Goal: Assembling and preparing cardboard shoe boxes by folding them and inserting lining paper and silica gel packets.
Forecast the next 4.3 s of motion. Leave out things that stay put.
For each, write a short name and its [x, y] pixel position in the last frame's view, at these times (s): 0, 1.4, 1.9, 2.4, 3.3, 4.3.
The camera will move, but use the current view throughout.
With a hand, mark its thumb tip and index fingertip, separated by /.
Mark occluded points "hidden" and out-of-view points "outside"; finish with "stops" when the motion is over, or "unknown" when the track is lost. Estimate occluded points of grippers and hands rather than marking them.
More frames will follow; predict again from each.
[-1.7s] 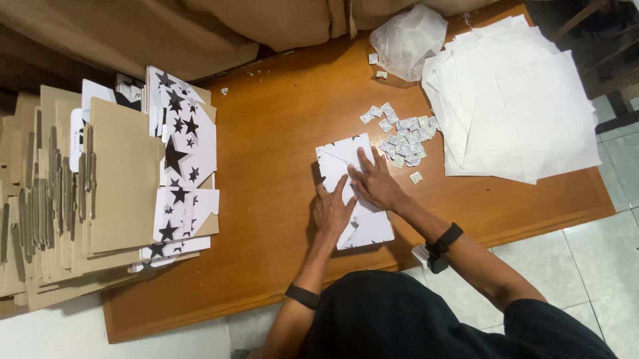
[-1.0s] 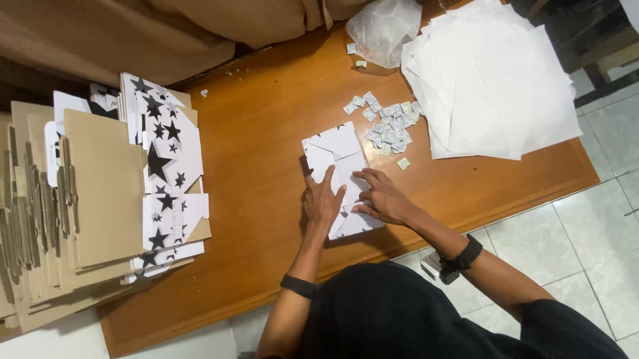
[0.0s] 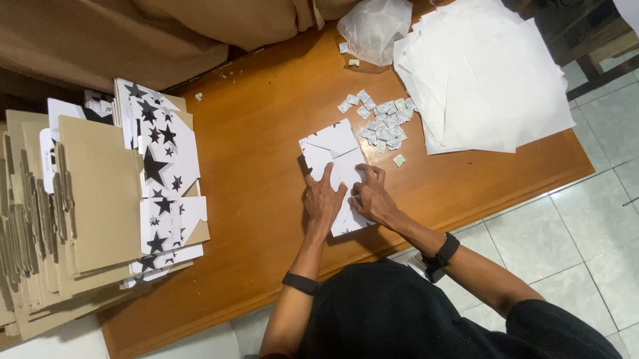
white shoe box with black stars: [339, 177] [340, 176] [325, 158] [314, 158] [317, 164] [340, 172]
left hand: [344, 185]/[328, 163] [338, 185]/[310, 162] [321, 181]/[269, 174] [309, 201]/[281, 196] [295, 199]/[263, 188] [317, 222]/[303, 215]
right hand: [352, 202]/[357, 196] [369, 185]/[382, 169] [366, 163]/[382, 152] [352, 172]/[368, 141] [360, 189]/[369, 146] [396, 195]/[404, 181]

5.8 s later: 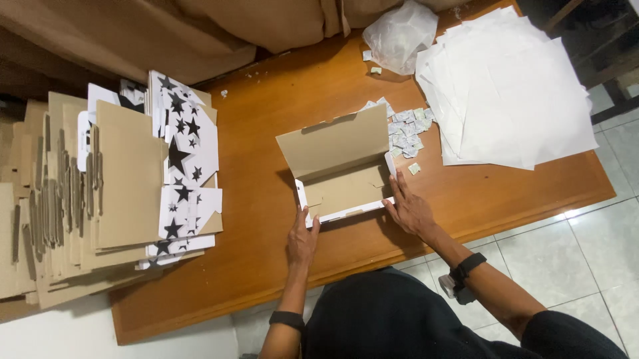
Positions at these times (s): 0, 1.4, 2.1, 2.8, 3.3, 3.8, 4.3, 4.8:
white lining paper sheet: [527, 103] [527, 103] [544, 97] [553, 103] [561, 99] [496, 101] [486, 154] [432, 173]
left hand: [316, 218]/[305, 208] [526, 134]/[512, 116] [535, 114]/[516, 114] [537, 123]/[512, 117] [532, 116]/[529, 116] [513, 116]/[506, 113] [399, 160]/[405, 150] [365, 194]/[351, 181]
right hand: [386, 201]/[395, 175] [573, 146]/[584, 130] [588, 115]/[606, 106] [575, 126]/[614, 109] [590, 128]/[623, 117] [565, 129]/[548, 129] [559, 160]/[536, 143] [505, 166]/[493, 154]

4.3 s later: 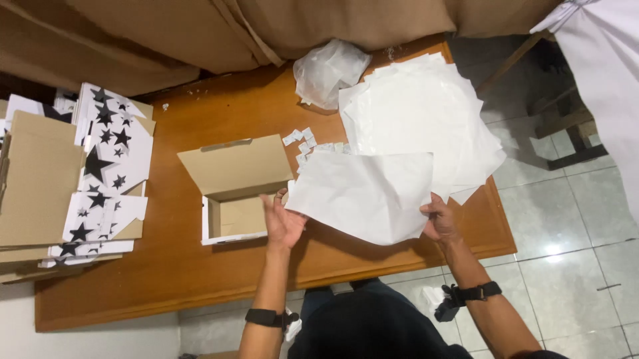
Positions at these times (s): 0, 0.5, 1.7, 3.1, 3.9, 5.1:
white lining paper sheet: [364, 194] [309, 210] [231, 209] [259, 214] [258, 213] [266, 214]
left hand: [269, 197]/[288, 186] [243, 225]/[234, 211] [172, 226]/[167, 224] [251, 233]/[247, 202] [248, 230]/[244, 201] [254, 231]/[247, 210]
right hand: [424, 206]/[411, 188] [373, 208]/[366, 196] [283, 200]/[302, 182] [264, 225]/[267, 195] [273, 221]/[269, 200] [268, 217]/[289, 193]

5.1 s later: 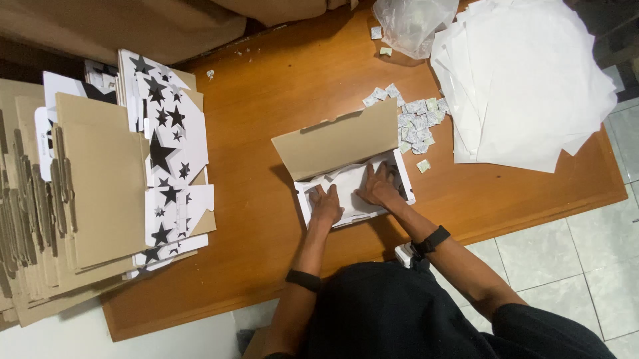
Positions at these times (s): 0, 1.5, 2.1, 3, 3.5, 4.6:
small silica gel packet: [423, 166] [423, 166] [423, 166] [438, 173] [448, 178] [347, 210]
left hand: [342, 209]/[330, 187] [410, 213]/[405, 188] [451, 193]/[436, 181] [435, 181]/[429, 170] [446, 181]/[444, 173] [341, 199]/[339, 187]
right hand: [354, 194]/[373, 165] [443, 197]/[448, 172] [456, 178]/[450, 162] [453, 174]/[448, 170] [452, 176]/[452, 176] [371, 194]/[370, 181]

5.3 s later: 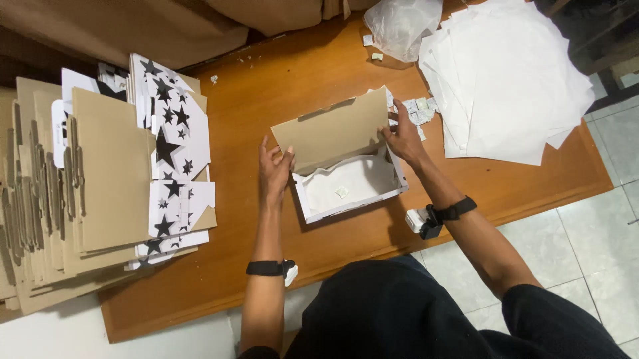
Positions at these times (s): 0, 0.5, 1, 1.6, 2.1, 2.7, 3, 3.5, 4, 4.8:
white shoe box with black stars: [342, 168] [350, 187] [352, 185] [355, 180] [352, 181] [353, 183] [352, 185] [352, 187] [348, 187] [335, 199]
left hand: [291, 148]/[266, 137] [288, 183]/[289, 178] [316, 219]/[306, 209] [349, 218]/[350, 205] [344, 214]/[349, 208] [347, 218]/[350, 211] [351, 220]/[350, 214] [350, 219]/[350, 214] [347, 221]/[348, 216] [387, 231]/[360, 222]
right hand: [380, 125]/[396, 100] [415, 135]/[397, 143] [373, 211]/[377, 189] [372, 207]/[370, 200] [379, 209]/[365, 202] [375, 218]/[360, 210] [375, 220]/[361, 213] [373, 222]/[361, 214] [367, 216]/[360, 209] [392, 164]/[377, 147]

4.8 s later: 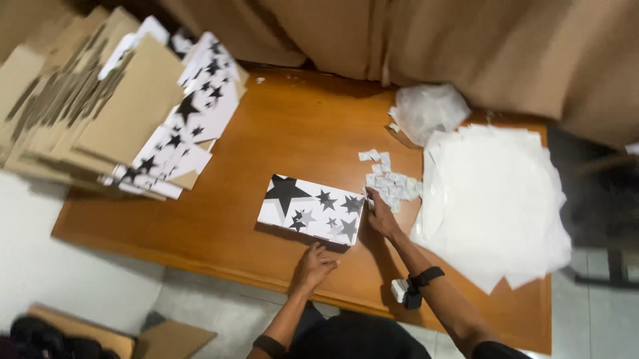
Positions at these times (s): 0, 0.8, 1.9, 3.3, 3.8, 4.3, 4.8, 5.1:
white shoe box with black stars: [312, 211] [273, 250] hidden hidden hidden hidden hidden hidden
left hand: [336, 261]/[320, 241] [292, 289]/[273, 279] outside unknown
right hand: [373, 209]/[369, 187] [317, 266]/[310, 239] outside unknown

